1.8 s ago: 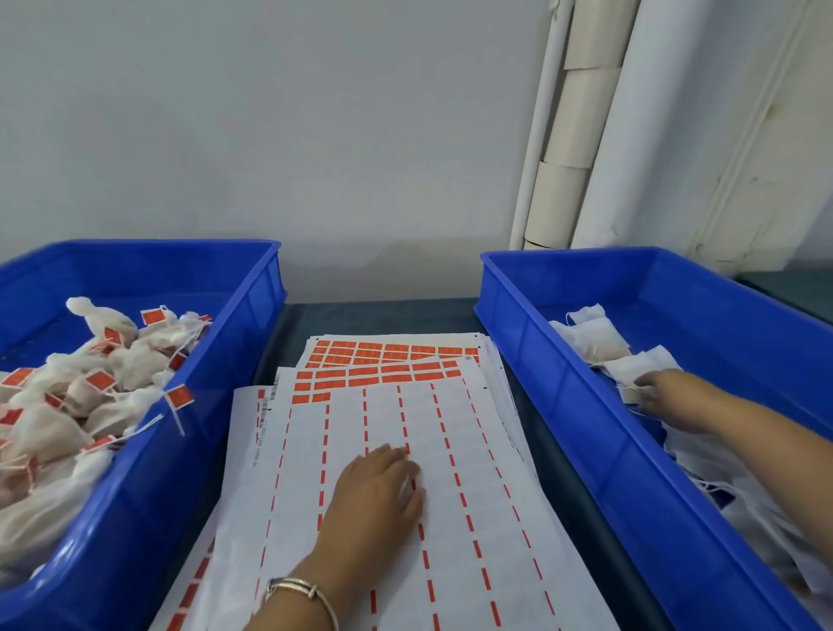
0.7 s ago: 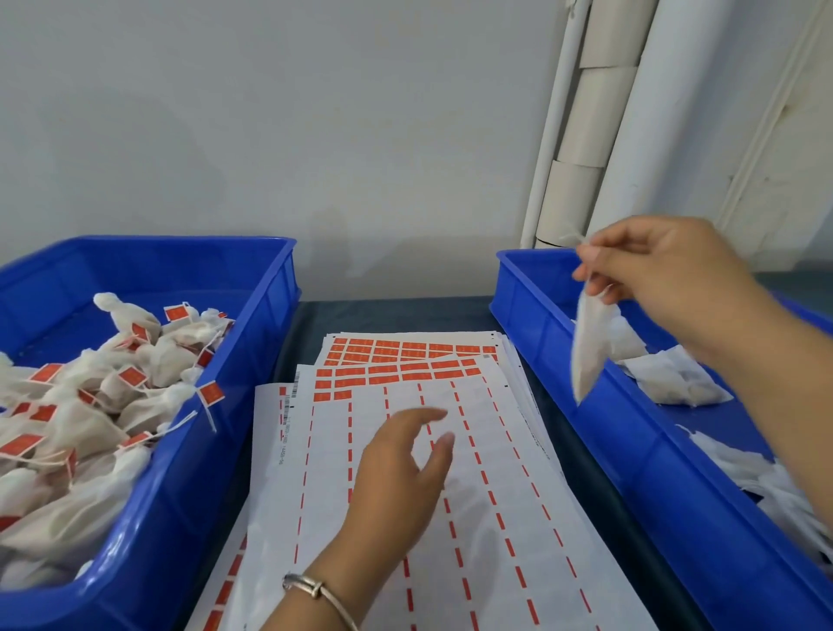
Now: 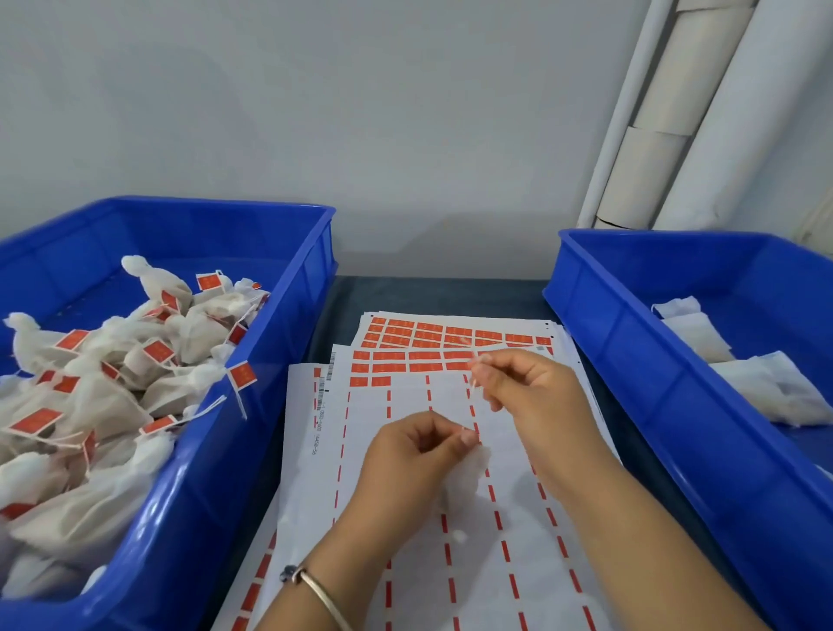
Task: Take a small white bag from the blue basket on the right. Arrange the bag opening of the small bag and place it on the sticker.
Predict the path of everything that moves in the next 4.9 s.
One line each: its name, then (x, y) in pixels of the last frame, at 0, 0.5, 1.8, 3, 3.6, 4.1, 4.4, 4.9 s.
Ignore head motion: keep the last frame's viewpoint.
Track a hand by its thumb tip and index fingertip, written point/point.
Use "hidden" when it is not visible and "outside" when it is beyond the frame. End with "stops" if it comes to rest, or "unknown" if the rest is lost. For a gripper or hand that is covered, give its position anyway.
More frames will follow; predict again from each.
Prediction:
small white drawstring bag: (465, 479) (451, 469) (491, 409) (450, 433) (460, 422) (458, 450) (469, 437) (462, 449)
left hand: (474, 427)/(481, 447) (457, 411)/(465, 406) (439, 406)/(437, 411) (420, 404)/(440, 401) (451, 426)/(439, 395) (426, 413)/(437, 403) (458, 423)/(464, 400) (417, 399)/(421, 387)
right hand: (475, 354)/(469, 366) (479, 374)/(453, 372) (471, 391)/(467, 365) (420, 432)/(431, 418) (440, 411)/(440, 413) (433, 423)/(414, 421) (450, 409)/(427, 405) (441, 428)/(418, 417)

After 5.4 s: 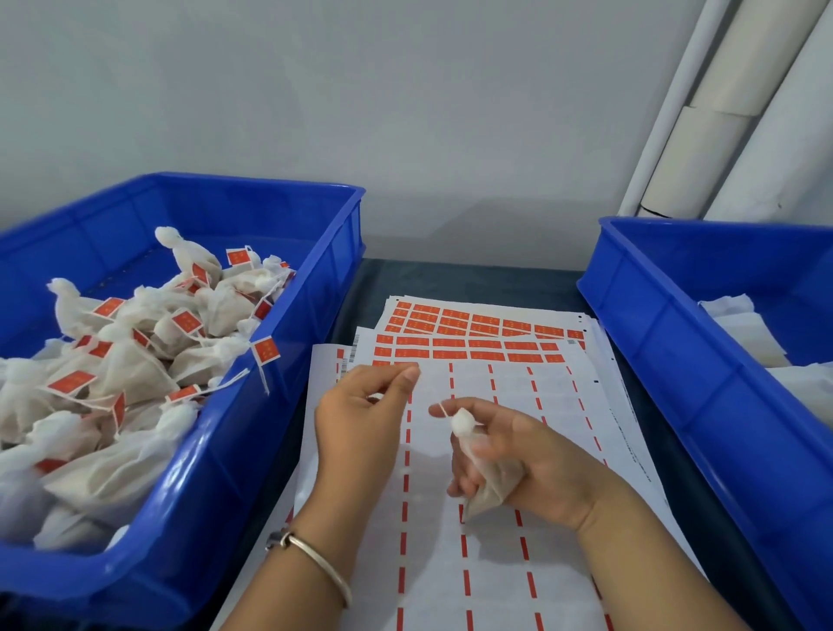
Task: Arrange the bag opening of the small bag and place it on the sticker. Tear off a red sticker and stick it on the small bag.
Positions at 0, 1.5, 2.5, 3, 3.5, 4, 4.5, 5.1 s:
small white drawstring bag: (484, 468) (465, 434) (464, 435) (461, 426) (464, 424) (465, 421) (467, 419) (467, 410)
red sticker label: (384, 363) hidden hidden (372, 338) (390, 306) (475, 341) (484, 342) (502, 347)
left hand: (414, 368)/(415, 360) (419, 372)/(408, 355) (395, 352)/(397, 358) (349, 320)/(360, 323) (373, 304)/(387, 304) (476, 350)/(489, 358) (474, 343)/(483, 351) (476, 345)/(490, 348)
right hand: (456, 427)/(423, 408) (449, 364)/(435, 373) (449, 362)/(435, 372) (452, 351)/(448, 355) (465, 340)/(467, 341) (478, 329)/(484, 336) (497, 317)/(492, 318) (503, 317)/(501, 322)

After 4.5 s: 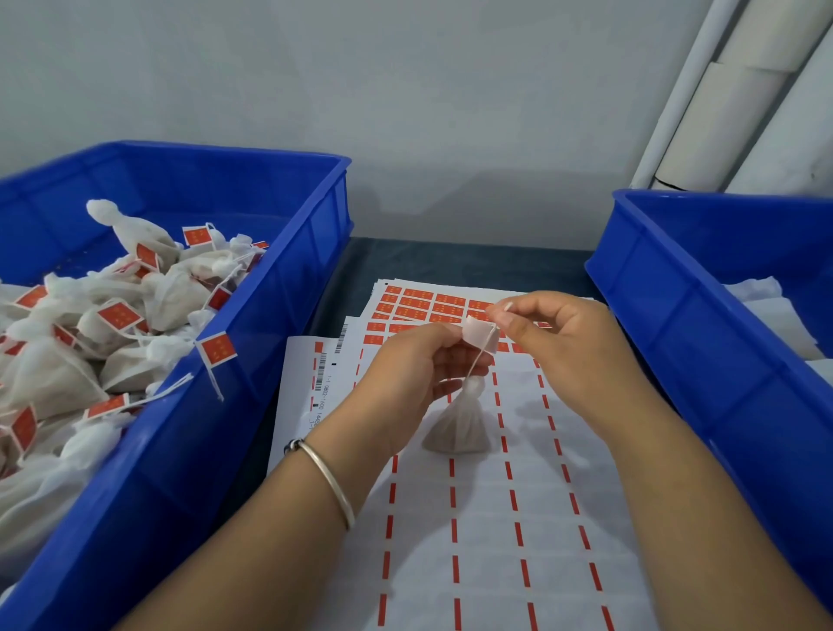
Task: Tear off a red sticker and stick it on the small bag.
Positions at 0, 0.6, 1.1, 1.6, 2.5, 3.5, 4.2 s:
small white drawstring bag: (459, 423) (459, 412) (456, 411) (456, 410) (461, 398) (232, 200) hidden
red sticker label: (480, 334) (501, 340) (505, 343) (494, 336) (477, 329) (233, 103) hidden
left hand: (468, 335)/(478, 344) (470, 336)/(487, 340) (503, 344)/(509, 341) (494, 331)/(486, 325) (474, 321)/(471, 324) (227, 104)/(214, 122) (302, 197)/(298, 215)
right hand: (495, 305)/(489, 306) (502, 305)/(500, 311) (501, 303)/(497, 312) (489, 328)/(499, 272) (477, 327)/(481, 269) (432, 397)/(417, 375) (520, 375)/(504, 355)

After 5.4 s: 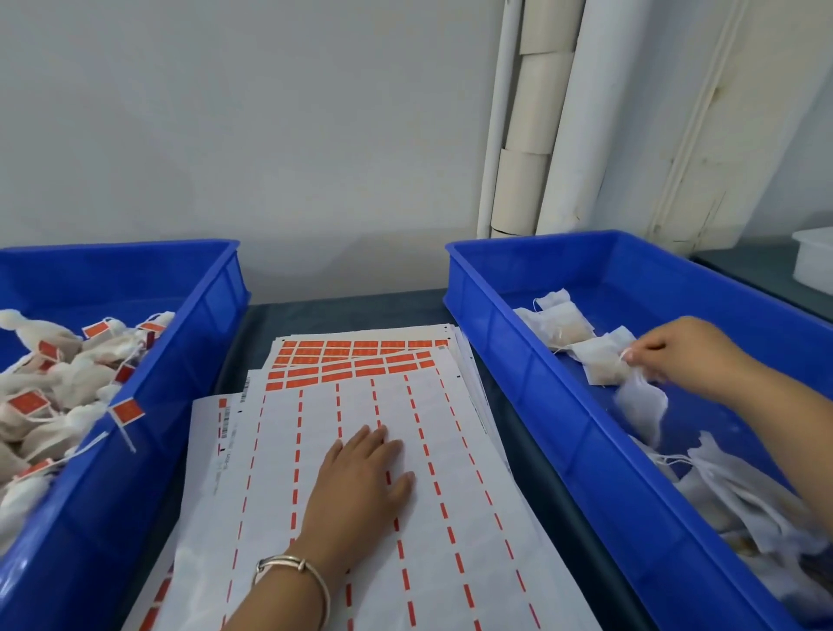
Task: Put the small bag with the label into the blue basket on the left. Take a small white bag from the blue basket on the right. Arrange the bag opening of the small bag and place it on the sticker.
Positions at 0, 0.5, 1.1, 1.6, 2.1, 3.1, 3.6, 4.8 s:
small white drawstring bag: (642, 403) (458, 359) (352, 466) (330, 443) (342, 447) (377, 408) (345, 461) (351, 435)
left hand: (414, 462)/(400, 424) (377, 385)/(362, 349) (358, 420)/(365, 421) (322, 399)/(331, 404) (300, 391)/(316, 394) (348, 418)/(348, 423) (331, 408)/(337, 407) (322, 406)/(322, 406)
right hand: (629, 356)/(630, 373) (434, 272)/(413, 275) (361, 370)/(351, 377) (382, 361)/(362, 373) (316, 433)/(319, 449) (361, 389)/(343, 388) (320, 448)/(308, 451) (332, 406)/(333, 411)

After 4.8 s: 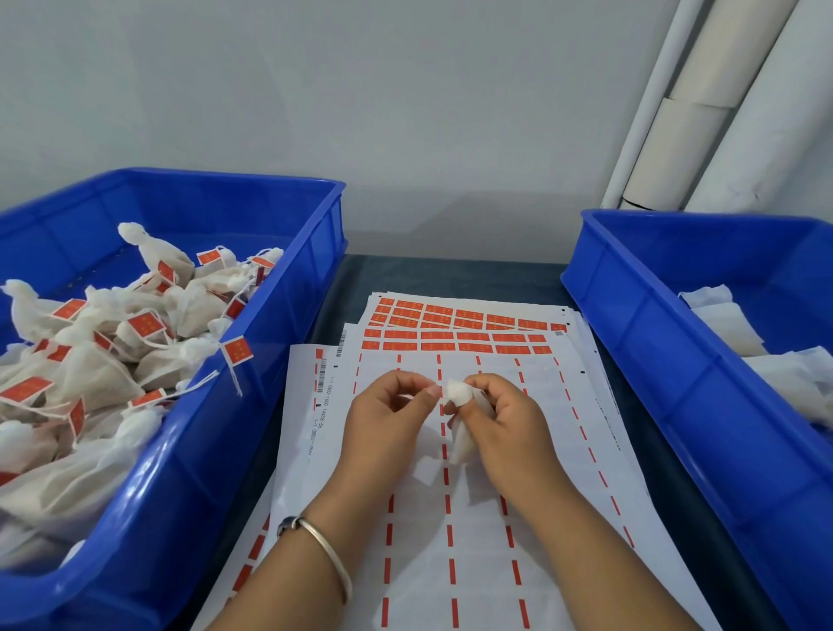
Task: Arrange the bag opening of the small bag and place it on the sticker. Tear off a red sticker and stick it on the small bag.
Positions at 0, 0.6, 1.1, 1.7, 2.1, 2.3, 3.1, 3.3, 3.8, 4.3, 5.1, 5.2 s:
small white drawstring bag: (466, 422) (471, 441) (472, 441) (491, 443) (492, 458) (480, 454) (611, 412) (627, 431) (608, 446) (607, 449) stops
red sticker label: (523, 349) (523, 349) (523, 349) (523, 349) (523, 349) (523, 349) (523, 349) (523, 349) (523, 349) (536, 368) (519, 363) (511, 359)
white sheet of red stickers: (446, 484) (446, 484) (446, 484) (446, 484) (446, 484) (446, 484) (469, 475) (429, 472) (423, 460) (426, 459) stops
left hand: (434, 381)/(436, 382) (442, 382)/(448, 387) (448, 392)/(452, 378) (446, 386)/(446, 384) (410, 364)/(409, 366) (416, 358)/(414, 362) (526, 483)/(493, 396) (483, 518)/(465, 418) (541, 389)/(519, 355) (529, 379)/(521, 360) (501, 356)/(505, 365) (488, 351)/(495, 361)
right hand: (448, 384)/(449, 390) (443, 391)/(429, 395) (452, 395)/(431, 388) (447, 405)/(433, 393) (443, 438)/(423, 402) (453, 403)/(425, 393) (598, 334)/(600, 345) (596, 366)/(595, 378) (540, 382)/(541, 374) (536, 375)/(530, 370) (541, 376)/(537, 377) (547, 374)/(546, 375)

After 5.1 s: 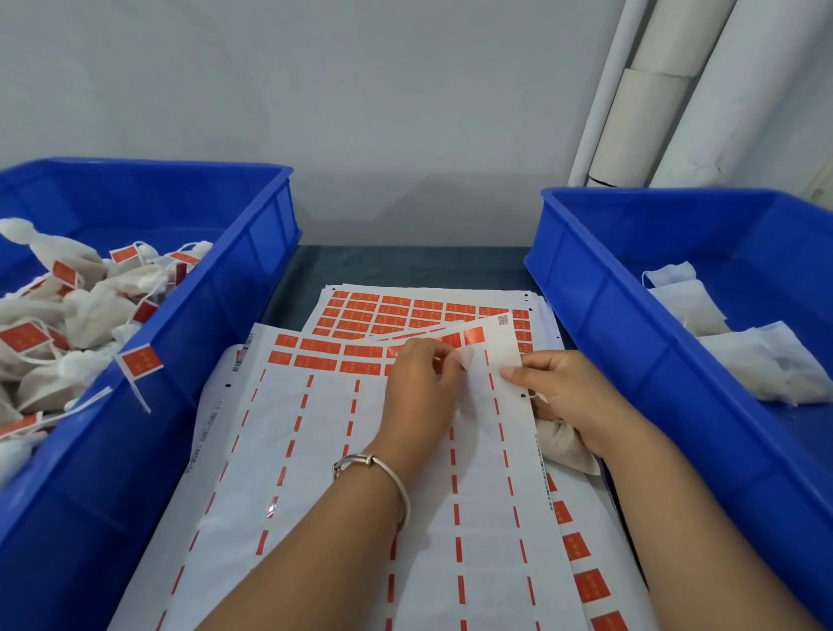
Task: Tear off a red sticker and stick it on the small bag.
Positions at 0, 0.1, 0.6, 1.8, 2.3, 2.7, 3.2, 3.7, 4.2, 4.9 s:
small white drawstring bag: (565, 445) (569, 445) (572, 415) (481, 404) (483, 405) (480, 415) stops
red sticker label: (457, 359) (450, 354) (422, 350) (480, 336) (497, 337) (501, 344) (503, 360) (496, 354) (503, 358) (506, 371)
left hand: (456, 347)/(460, 357) (442, 342)/(449, 354) (404, 333)/(416, 339) (468, 328)/(487, 336) (486, 329)/(510, 333) (488, 332)/(516, 340) (500, 336)/(526, 335) (488, 333)/(515, 342) (488, 339)/(517, 347) (514, 358)/(522, 354)
right hand: (497, 367)/(492, 368) (503, 364)/(501, 366) (553, 334)/(526, 319) (509, 322)/(516, 274) (512, 310)/(528, 267) (515, 309)/(537, 264) (537, 300)/(555, 268) (514, 343)/(509, 339) (522, 329)/(515, 340) (521, 329)/(512, 337)

